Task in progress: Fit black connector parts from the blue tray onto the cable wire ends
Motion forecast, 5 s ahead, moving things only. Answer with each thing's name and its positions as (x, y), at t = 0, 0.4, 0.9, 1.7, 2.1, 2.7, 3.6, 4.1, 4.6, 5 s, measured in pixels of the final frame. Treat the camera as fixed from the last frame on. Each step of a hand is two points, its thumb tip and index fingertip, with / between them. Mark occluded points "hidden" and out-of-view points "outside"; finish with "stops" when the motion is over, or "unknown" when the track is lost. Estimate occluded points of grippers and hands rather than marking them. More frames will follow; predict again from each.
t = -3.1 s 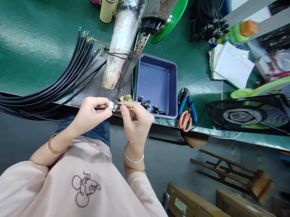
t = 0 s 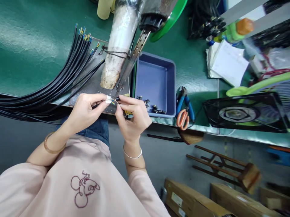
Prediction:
black cable with coloured wire ends: (97, 105) (96, 104) (95, 105) (95, 108) (103, 114) (90, 116) (97, 112) (98, 114) (97, 115) (96, 116)
small black connector: (117, 100) (118, 98) (118, 99) (117, 102) (121, 112) (111, 114) (113, 109) (114, 112) (115, 109) (117, 108)
thin silver solder wire: hidden hidden hidden hidden hidden (123, 92) (129, 89) (132, 89) (126, 88) (136, 86)
left hand: (112, 103)/(107, 109) (112, 102)/(107, 109) (112, 101)/(110, 109) (111, 106)/(105, 114) (114, 113)/(113, 116) (107, 116)/(98, 121) (108, 113)/(104, 118) (110, 115)/(105, 120) (109, 113)/(106, 117) (109, 114)/(107, 116)
right hand: (118, 105)/(116, 110) (118, 104)/(116, 107) (117, 105)/(117, 111) (119, 108)/(119, 110) (122, 107)/(119, 115) (113, 114)/(109, 110) (110, 118)/(103, 111) (116, 112)/(110, 111) (110, 113)/(109, 115) (136, 119)/(138, 113)

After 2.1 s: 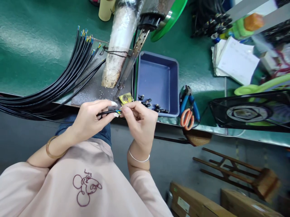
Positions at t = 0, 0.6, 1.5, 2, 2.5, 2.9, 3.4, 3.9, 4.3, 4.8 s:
black cable with coloured wire ends: (104, 113) (92, 114) (99, 111) (100, 113) (98, 113) (98, 115) (99, 108) (99, 102) stops
small black connector: (122, 111) (112, 112) (115, 108) (115, 111) (117, 108) (118, 107) (117, 102) (117, 98) (118, 98) (117, 100)
thin silver solder wire: hidden (123, 91) (130, 87) (133, 87) (127, 87) (137, 84) (130, 82) (131, 79) (129, 80) (128, 82)
left hand: (115, 111)/(114, 114) (108, 114)/(100, 119) (109, 112)/(105, 116) (111, 113)/(107, 119) (110, 112)/(107, 116) (110, 112)/(108, 114) (111, 105)/(109, 110) (111, 101)/(108, 105) (112, 101)/(109, 105) (112, 104)/(107, 107)
right hand: (123, 106)/(121, 113) (114, 112)/(110, 108) (111, 117)/(105, 110) (117, 111)/(111, 109) (112, 111)/(111, 114) (137, 117)/(139, 111) (118, 106)/(117, 108) (119, 104)/(119, 109) (118, 103)/(117, 107) (117, 107)/(116, 111)

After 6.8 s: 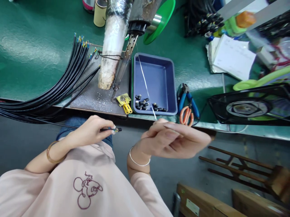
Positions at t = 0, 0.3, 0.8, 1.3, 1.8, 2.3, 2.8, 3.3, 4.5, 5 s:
black cable with coloured wire ends: (105, 128) (103, 143) (86, 124) (92, 119) (97, 113) (98, 110) (98, 108) (97, 104) (96, 104) (99, 109)
small black connector: (119, 130) (113, 147) (99, 126) (108, 114) (116, 105) (117, 105) (116, 102) (116, 98) (115, 98) (116, 105)
yellow sponge with clip: (125, 102) (123, 100) (122, 98) (122, 96) stops
thin silver solder wire: (145, 84) (137, 77) (127, 75) (136, 69) (125, 79) (121, 83) (121, 83) (121, 83) hidden hidden
left hand: (113, 132)/(110, 137) (108, 145)/(106, 150) (97, 128)/(93, 128) (104, 120)/(102, 117) (112, 111)/(112, 111) (112, 109)/(115, 110) (112, 106)/(112, 108) (112, 102)/(110, 106) (109, 101)/(107, 107) (107, 109)/(110, 113)
right hand: (162, 125)/(150, 119) (122, 105)/(127, 111) (120, 105)/(127, 117) (123, 102)/(126, 109) (127, 109)/(126, 110) (118, 108)/(116, 112) (118, 107)/(116, 111) (117, 105)/(117, 110) (114, 106)/(113, 111) (129, 106)/(129, 106)

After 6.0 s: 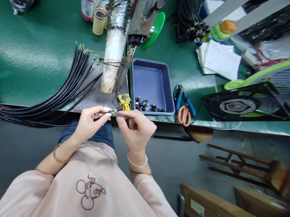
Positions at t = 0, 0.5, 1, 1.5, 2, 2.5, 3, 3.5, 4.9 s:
black cable with coloured wire ends: (99, 118) (99, 119) (99, 112) (100, 107) (100, 105) (100, 106) (100, 106) (101, 108) (102, 108)
small black connector: (118, 109) (114, 114) (117, 108) (117, 102) stops
thin silver solder wire: (127, 87) (122, 91) (125, 88) (125, 88) (123, 89) (123, 89) (124, 89) (123, 90) hidden
left hand: (113, 116)/(112, 115) (113, 119)/(112, 118) (115, 111)/(110, 113) (113, 106)/(108, 112) (114, 103)/(109, 110) (113, 103)/(109, 110) (113, 104)/(108, 111) stops
right hand: (117, 115)/(117, 115) (114, 115)/(112, 120) (129, 110)/(130, 108) (119, 108)/(118, 112) (118, 106)/(117, 109) (118, 107)/(118, 110) (118, 107)/(119, 112) (117, 105)/(117, 109) (117, 107)/(117, 110)

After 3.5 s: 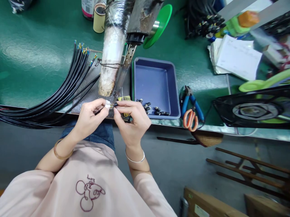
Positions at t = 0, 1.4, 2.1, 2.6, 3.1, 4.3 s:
black cable with coloured wire ends: (99, 111) (100, 111) (103, 120) (105, 133) hidden hidden
small black connector: (116, 105) (115, 106) (117, 116) (114, 134) hidden hidden
thin silver solder wire: (122, 93) hidden hidden (143, 84) (138, 81) (139, 80)
black cable with coloured wire ends: hidden hidden hidden hidden (87, 87) (104, 101)
left hand: (109, 107)/(107, 113) (109, 109)/(108, 114) (109, 120)/(107, 125) (108, 135)/(110, 136) (76, 100)/(75, 90) (98, 107)/(98, 109)
right hand: (115, 109)/(115, 113) (116, 110)/(115, 114) (126, 114)/(127, 115) (152, 114)/(154, 114) (145, 103)/(147, 108) (144, 101)/(147, 105)

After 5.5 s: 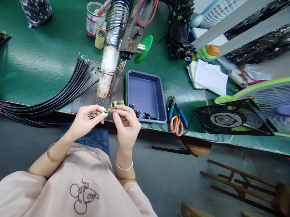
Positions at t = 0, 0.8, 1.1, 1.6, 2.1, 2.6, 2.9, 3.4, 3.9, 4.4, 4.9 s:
black cable with coloured wire ends: (96, 113) (94, 117) (95, 116) (97, 118) (106, 121) (92, 113) (95, 114) (96, 112) stops
small black connector: (113, 109) (111, 111) (115, 111) (111, 112) (115, 115) (115, 112) (109, 111) (112, 111) (111, 108) stops
left hand: (110, 116)/(106, 116) (108, 116)/(106, 116) (107, 116)/(106, 117) (108, 118)/(107, 121) (107, 122)/(109, 128) (106, 115)/(101, 112) (111, 118)/(103, 116) (111, 113)/(106, 115) (109, 110)/(103, 114) stops
right hand: (114, 113)/(111, 112) (111, 115)/(108, 115) (115, 115)/(114, 115) (110, 116)/(109, 116) (114, 121)/(111, 123) (117, 118)/(113, 117) (108, 118)/(105, 118) (114, 114)/(115, 117) (112, 112)/(112, 116) stops

